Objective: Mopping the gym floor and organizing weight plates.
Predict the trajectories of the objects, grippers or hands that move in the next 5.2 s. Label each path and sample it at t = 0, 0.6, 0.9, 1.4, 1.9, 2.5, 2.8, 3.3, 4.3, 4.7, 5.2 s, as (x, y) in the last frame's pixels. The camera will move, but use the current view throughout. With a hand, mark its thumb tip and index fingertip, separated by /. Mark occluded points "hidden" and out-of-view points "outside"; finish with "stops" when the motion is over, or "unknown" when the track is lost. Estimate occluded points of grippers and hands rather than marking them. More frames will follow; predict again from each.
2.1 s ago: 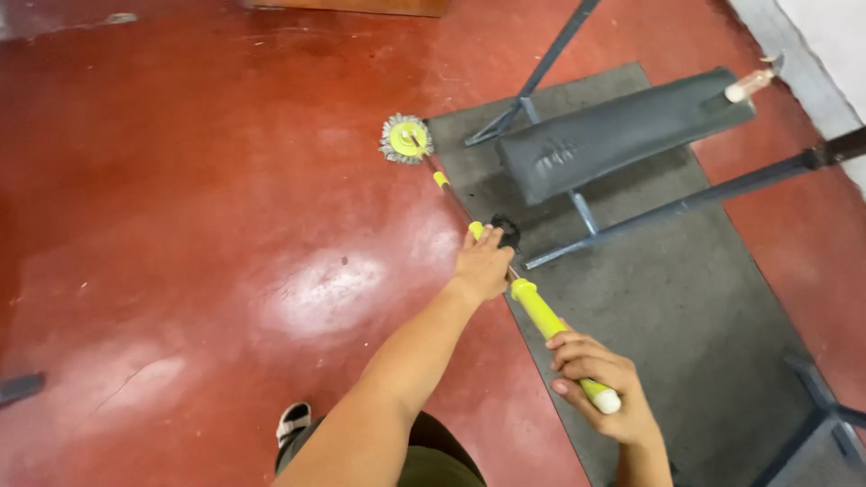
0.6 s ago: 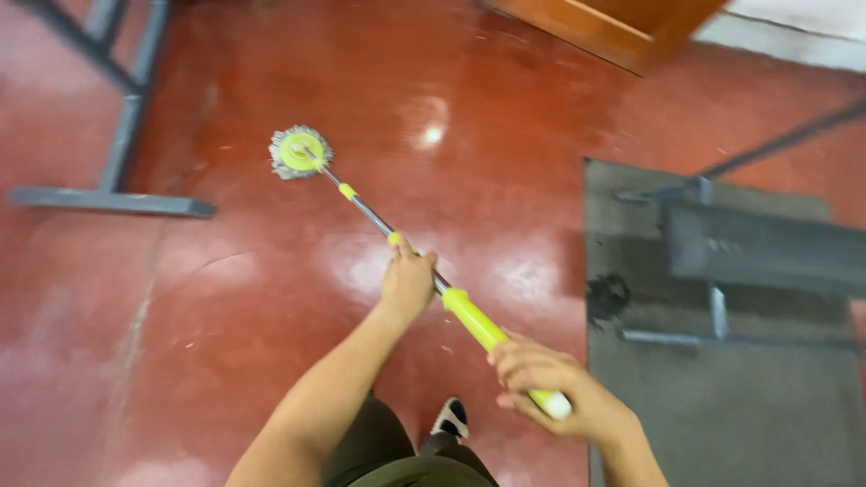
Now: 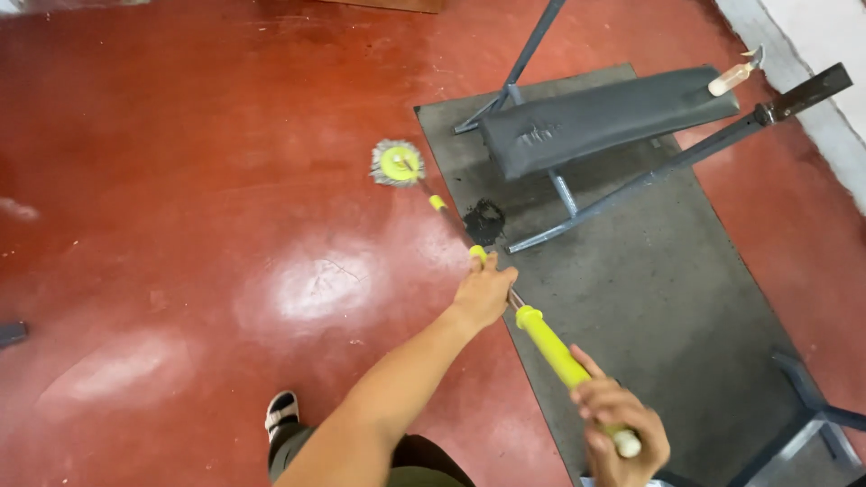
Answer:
spin mop with lime-green grip and round head: (478, 253) (429, 305) (218, 356) outside (217, 340) (491, 278) (470, 306) (179, 413) (277, 370) (497, 293) (479, 305)
left hand: (502, 296)/(505, 284) (478, 342)/(474, 338) (296, 362)/(299, 360) (68, 348)/(66, 329) (288, 346)/(295, 343) (508, 313)/(508, 307) (502, 345)/(500, 336) (279, 399)/(272, 400) (342, 378)/(343, 365) (514, 336)/(521, 322) (511, 345)/(507, 335)
right hand: (589, 430)/(602, 420) (725, 477)/(688, 470) (440, 457)/(459, 461) (15, 413)/(60, 444) (380, 430)/(371, 454) (590, 424)/(587, 455) outside outside outside (609, 444)/(619, 471) outside

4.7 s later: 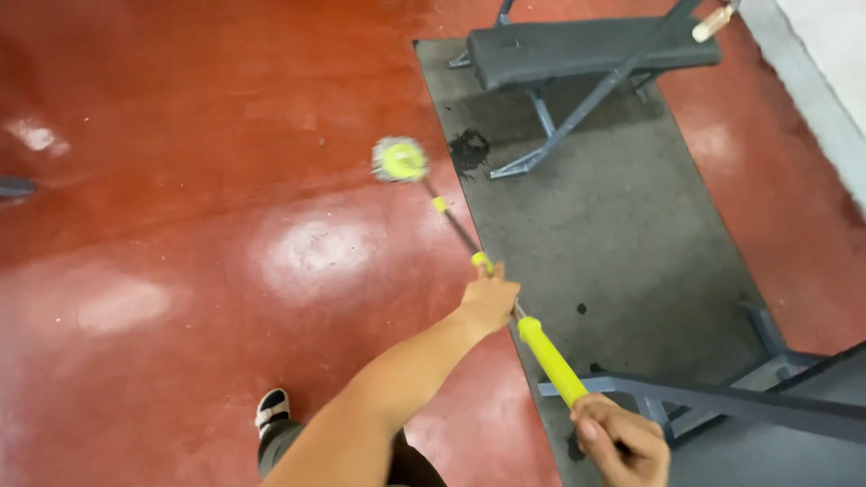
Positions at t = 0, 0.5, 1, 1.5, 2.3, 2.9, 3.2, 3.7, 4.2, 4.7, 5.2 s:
spin mop with lime-green grip and round head: (480, 260) (459, 271) (83, 370) outside (443, 280) (452, 278) (256, 349) outside (280, 365) (461, 261) (381, 320)
left hand: (499, 307)/(508, 294) (494, 317)/(490, 305) (214, 362)/(204, 345) (90, 367)/(77, 349) (474, 323)/(477, 309) (481, 328)/(474, 317) (324, 370)/(318, 358) (83, 400)/(89, 386) (350, 376)/(345, 363) (485, 304)/(486, 288) (431, 350)/(428, 341)
right hand: (586, 426)/(594, 455) (631, 476)/outside outside outside (580, 455)/(592, 471) (631, 449)/(620, 452) outside outside outside (553, 418)/(573, 444) outside

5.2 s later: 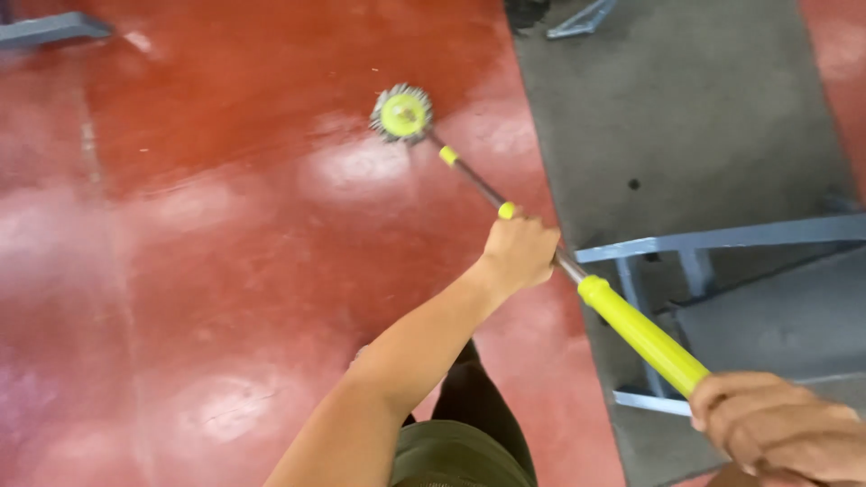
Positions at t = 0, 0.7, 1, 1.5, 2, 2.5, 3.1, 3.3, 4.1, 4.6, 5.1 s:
spin mop with lime-green grip and round head: (507, 211) (197, 210) (348, 169) (576, 163) (578, 130) (405, 193) (263, 242) (326, 219) (604, 117) (490, 197) (211, 296)
left hand: (541, 255)/(538, 246) (264, 231)/(264, 224) (401, 218)/(401, 202) (571, 224)/(585, 215) (580, 194)/(583, 181) (452, 235)/(445, 227) (322, 251)/(314, 254) (375, 241)/(378, 224) (596, 182)/(599, 167) (538, 240)/(533, 228) (282, 298)/(287, 285)
right hand: (743, 467)/(781, 476) (281, 313)/(313, 324) (496, 271)/(524, 284) (716, 334)/(725, 362) (719, 281)/(709, 310) (687, 342)/(638, 364) (468, 285)/(430, 319) (574, 282)/(526, 305) (740, 291)/(702, 288) (803, 425)/(760, 402) (389, 354)/(375, 390)

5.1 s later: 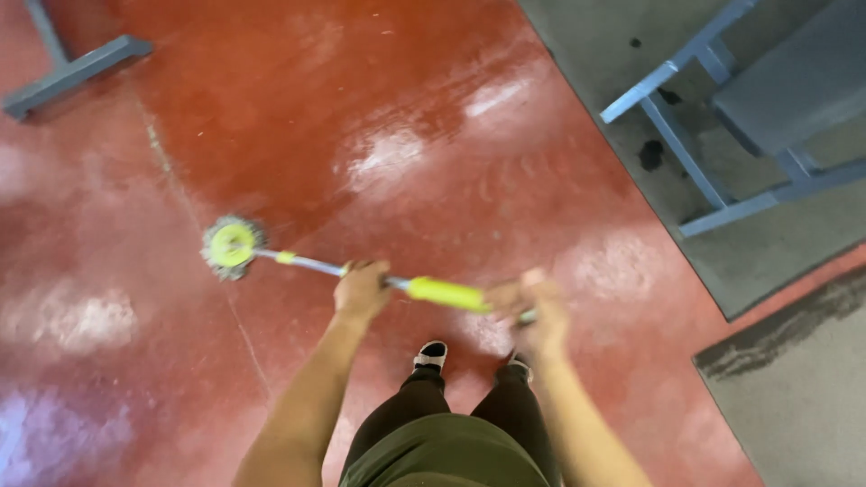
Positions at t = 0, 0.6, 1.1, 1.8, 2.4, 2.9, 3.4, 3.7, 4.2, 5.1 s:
spin mop with lime-green grip and round head: (345, 272) (569, 201) (672, 153) (514, 214) (418, 249) (667, 165) (703, 130) (704, 164) (456, 307) (668, 219)
left hand: (387, 287)/(389, 276) (593, 238)/(597, 240) (653, 204)/(660, 203) (535, 243)/(539, 239) (438, 265)/(447, 258) (674, 212)/(686, 213) (672, 182)/(682, 182) (702, 211)/(701, 211) (476, 313)/(473, 301) (662, 264)/(677, 262)
right hand: (528, 282)/(522, 314) outside outside/(865, 330) (842, 261)/(819, 297) (618, 244)/(608, 287) outside outside/(860, 270) outside (713, 387)/(710, 376) outside

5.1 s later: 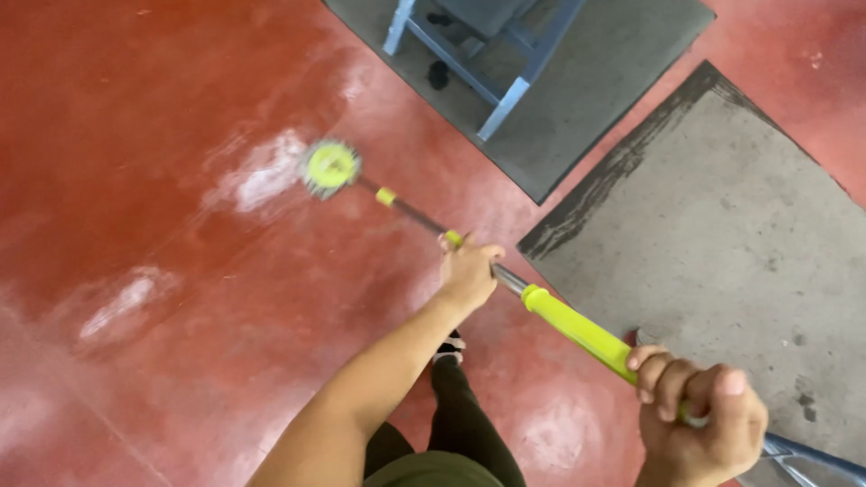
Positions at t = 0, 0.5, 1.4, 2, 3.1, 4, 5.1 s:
spin mop with lime-green grip and round head: (453, 239) (445, 155) (228, 439) (371, 324) (420, 311) (330, 423) (509, 292)
left hand: (487, 268)/(499, 261) (459, 205)/(463, 197) (295, 423)/(298, 405) (419, 325)/(425, 313) (478, 317)/(473, 317) (383, 399)/(393, 391) (547, 312)/(554, 318)
right hand: (739, 377)/(705, 423) (565, 265)/(545, 292) (417, 481)/(438, 443) (640, 407)/(624, 445) (795, 438)/(756, 454) (601, 474)/outside outside

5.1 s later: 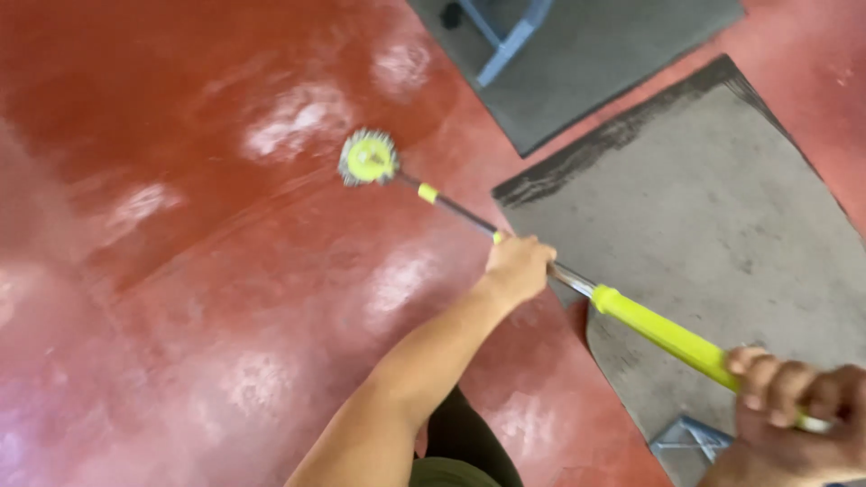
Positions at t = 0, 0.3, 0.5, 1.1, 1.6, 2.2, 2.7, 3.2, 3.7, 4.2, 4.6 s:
spin mop with lime-green grip and round head: (499, 238) (337, 326) (224, 383) (401, 335) (577, 232) (526, 277) (241, 450) (405, 370) (595, 252) (538, 286) (294, 440)
left hand: (536, 266)/(541, 273) (404, 324)/(401, 321) (293, 368)/(296, 362) (446, 337)/(453, 341) (573, 270)/(587, 273) (548, 303)/(553, 302) (301, 425)/(307, 406) (445, 369)/(455, 356) (589, 288)/(608, 279) (574, 305)/(573, 308) (362, 424)/(360, 414)
right hand: outside/(824, 420) (634, 368)/(623, 412) (428, 387)/(444, 408) (727, 451)/outside (804, 444)/(775, 473) outside outside outside outside outside outside

